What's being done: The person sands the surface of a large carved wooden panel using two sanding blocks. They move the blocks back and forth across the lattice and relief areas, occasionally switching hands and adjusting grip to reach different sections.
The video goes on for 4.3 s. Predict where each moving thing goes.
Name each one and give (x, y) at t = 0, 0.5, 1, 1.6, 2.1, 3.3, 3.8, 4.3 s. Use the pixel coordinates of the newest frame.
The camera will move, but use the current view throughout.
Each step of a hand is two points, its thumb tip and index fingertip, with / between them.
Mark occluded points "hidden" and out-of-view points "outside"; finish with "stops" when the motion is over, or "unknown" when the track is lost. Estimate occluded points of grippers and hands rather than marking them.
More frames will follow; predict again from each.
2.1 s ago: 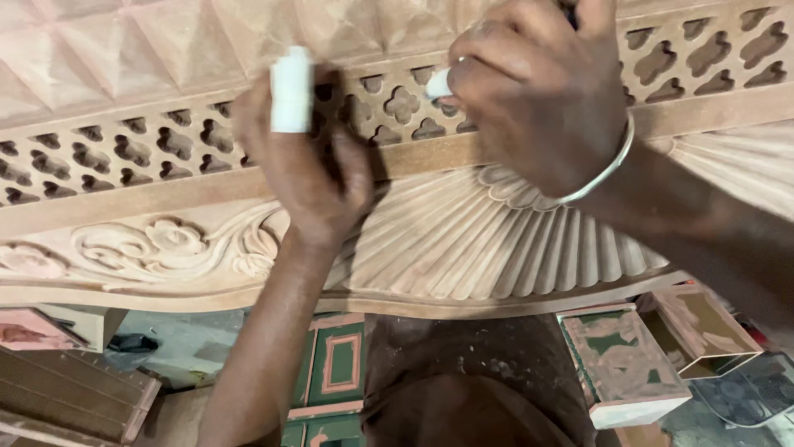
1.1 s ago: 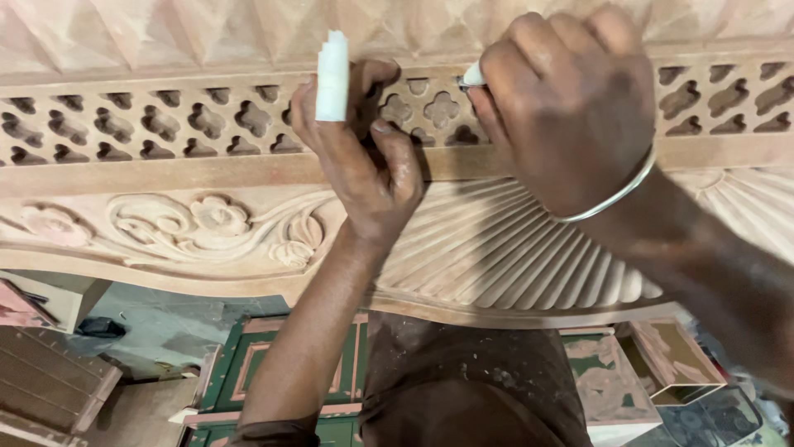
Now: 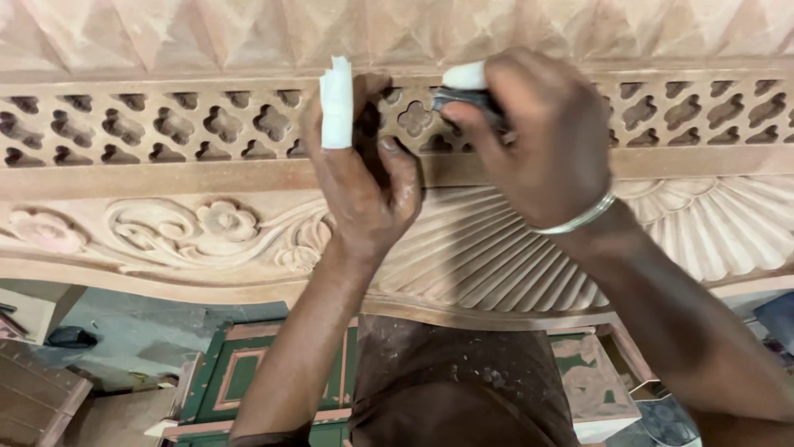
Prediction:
folded dark grey sandpaper: (469, 103) (473, 83) (453, 133) (473, 135) (484, 100) (281, 119) (286, 118) (272, 120)
left hand: (382, 133)/(350, 83) (384, 132)/(353, 95) (374, 131)/(344, 86) (356, 145)/(302, 117) (407, 161)/(370, 128) (250, 171)/(204, 137) (260, 175)/(208, 135) (268, 167)/(217, 130)
right hand: (443, 104)/(489, 98) (483, 86)/(511, 88) (472, 103)/(479, 115) (466, 129)/(469, 136) (488, 120)/(498, 101) (299, 118)/(309, 124) (299, 128)/(302, 121) (282, 139)/(281, 123)

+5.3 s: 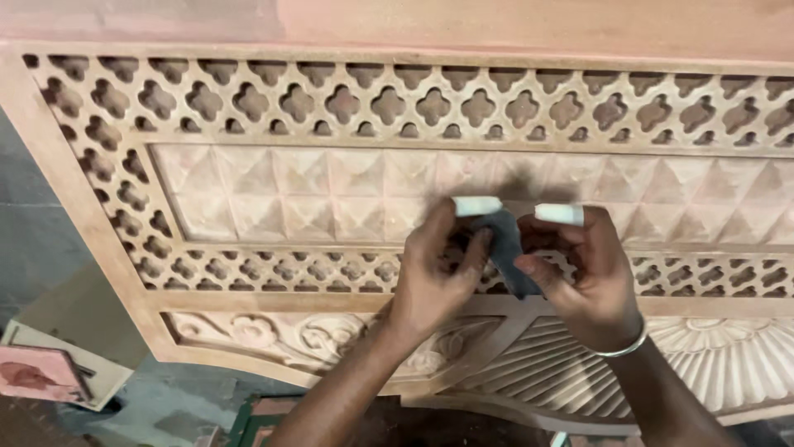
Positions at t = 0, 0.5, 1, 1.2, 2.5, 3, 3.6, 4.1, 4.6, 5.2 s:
folded dark grey sandpaper: (506, 251) (504, 229) (484, 86) (504, 89) (492, 88) hidden hidden (371, 48) (364, 60) (401, 67)
left hand: (486, 234)/(478, 220) (460, 235)/(457, 213) (407, 136)/(381, 89) (411, 140)/(385, 91) (394, 150)/(381, 122) (368, 130)/(335, 106) (375, 131)/(346, 104) (368, 135)/(327, 98) (352, 119)/(308, 63) (344, 119)/(287, 66)
right hand: (525, 254)/(548, 216) (517, 238)/(500, 214) (494, 88)/(516, 83) (498, 80)/(510, 82) (465, 72)/(472, 68) (483, 84)/(509, 88) (470, 74)/(489, 85) (366, 43)/(376, 42) (364, 46)/(397, 46) (394, 64)/(415, 50)

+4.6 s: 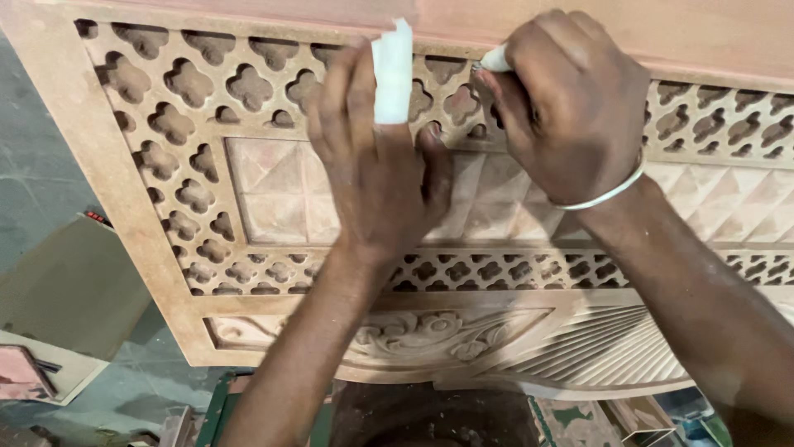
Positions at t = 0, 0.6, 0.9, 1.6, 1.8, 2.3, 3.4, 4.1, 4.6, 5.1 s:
folded dark grey sandpaper: (479, 68) (511, 78) (465, 62) (499, 66) (462, 83) (434, 86) (422, 93) (384, 53) (395, 53) (390, 60)
left hand: (430, 125)/(395, 58) (420, 124)/(398, 73) (420, 130)/(395, 57) (385, 127)/(364, 71) (385, 139)/(333, 92) (348, 125)/(306, 62) (328, 130)/(308, 93) (341, 135)/(304, 68) (337, 135)/(297, 63) (347, 139)/(320, 63)
right hand: (480, 51)/(528, 59) (503, 74)/(533, 60) (484, 70)/(510, 70) (461, 43)/(493, 64) (444, 69)/(487, 79) (399, 81)/(434, 88) (397, 78)/(456, 80) (375, 41)/(415, 45) (366, 38)/(381, 35) (392, 51)/(415, 36)

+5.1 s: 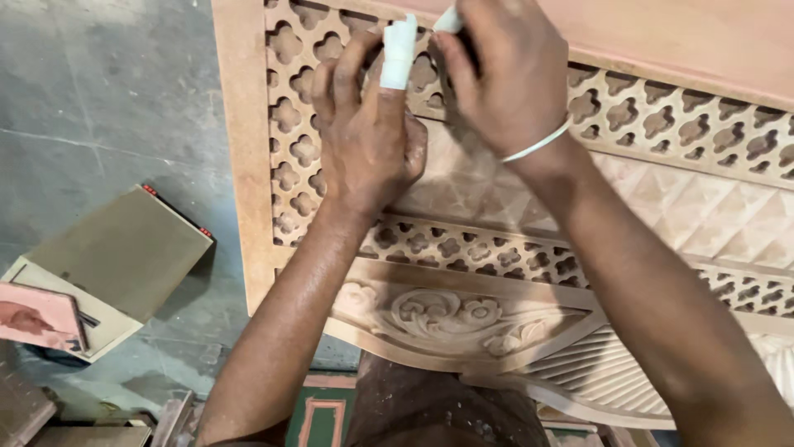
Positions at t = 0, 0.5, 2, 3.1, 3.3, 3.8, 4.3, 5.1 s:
folded dark grey sandpaper: (454, 40) hidden (506, 15) (479, 6) (460, 15) (418, 12) outside outside
left hand: (398, 115)/(393, 40) (396, 105)/(379, 39) (377, 99)/(345, 43) (396, 113)/(384, 90) (432, 107)/(382, 55) (393, 109)/(361, 28) (392, 98)/(349, 25) (379, 99)/(338, 32)
right hand: (456, 32)/(478, 21) (458, 35)/(481, 28) (463, 22)/(470, 18) outside (423, 14)/(455, 19) (434, 11)/outside (401, 25)/(404, 6) outside

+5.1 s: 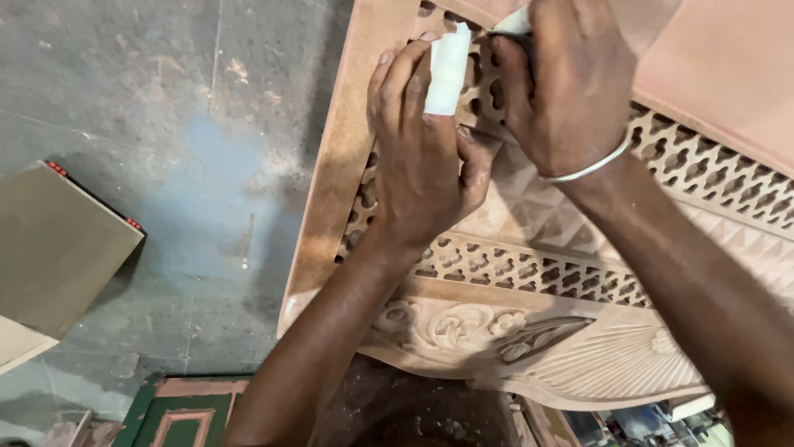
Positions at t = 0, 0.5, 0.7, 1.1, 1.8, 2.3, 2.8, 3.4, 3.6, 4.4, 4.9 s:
folded dark grey sandpaper: (511, 40) (574, 36) (505, 46) (495, 30) (469, 166) (498, 224) (478, 210) (490, 186) (493, 159) (504, 62) (545, 39)
left hand: (460, 128)/(445, 59) (461, 122)/(454, 58) (467, 120)/(459, 49) (467, 117)/(457, 52) (484, 174)/(474, 155) (464, 225)/(456, 157) (479, 217)/(470, 180) (468, 186)/(469, 123) (465, 159)/(431, 107) (421, 87)/(396, 48) (399, 103)/(383, 48)
right hand: (511, 34)/(542, 17) (542, 24)/(563, 33) (522, 51)/(552, 44) (534, 34)/(554, 35) (505, 185)/(508, 167) (508, 226)/(496, 196) (484, 230)/(485, 191) (478, 213)/(463, 167) (480, 187)/(488, 143) (498, 65)/(517, 62) (508, 42)/(530, 34)

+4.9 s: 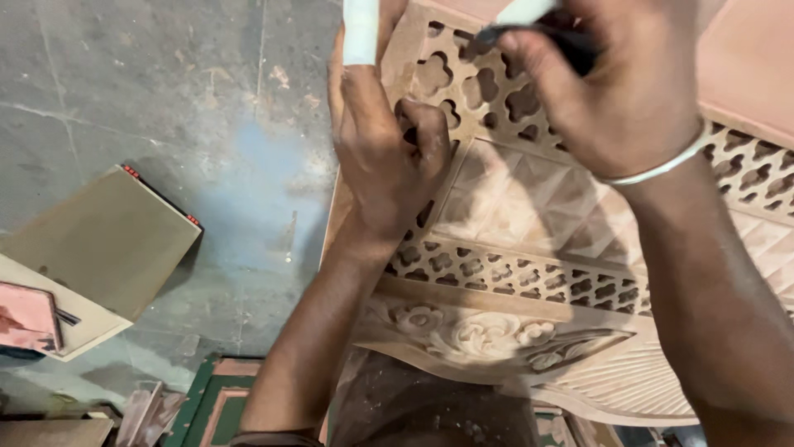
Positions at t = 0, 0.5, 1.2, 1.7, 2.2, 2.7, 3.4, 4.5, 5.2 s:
folded dark grey sandpaper: (540, 43) (473, 38) (466, 29) (441, 67) (448, 55) (469, 95) (538, 107) hidden hidden
left hand: (397, 109)/(381, 56) (400, 96)/(384, 22) (397, 97)/(374, 28) (385, 100)/(357, 28) (376, 99)/(341, 35) (374, 111)/(330, 44) (395, 131)/(373, 87) (409, 177)/(376, 127) (413, 177)/(373, 126)
right hand: (502, 47)/(523, 38) (495, 36)/(516, 28) (472, 25)/(479, 5) (443, 65)/(474, 55) (443, 44)/(465, 21) (452, 104)/(470, 94) (526, 125)/(565, 100) (492, 111)/(454, 101) (489, 106)/(491, 101)

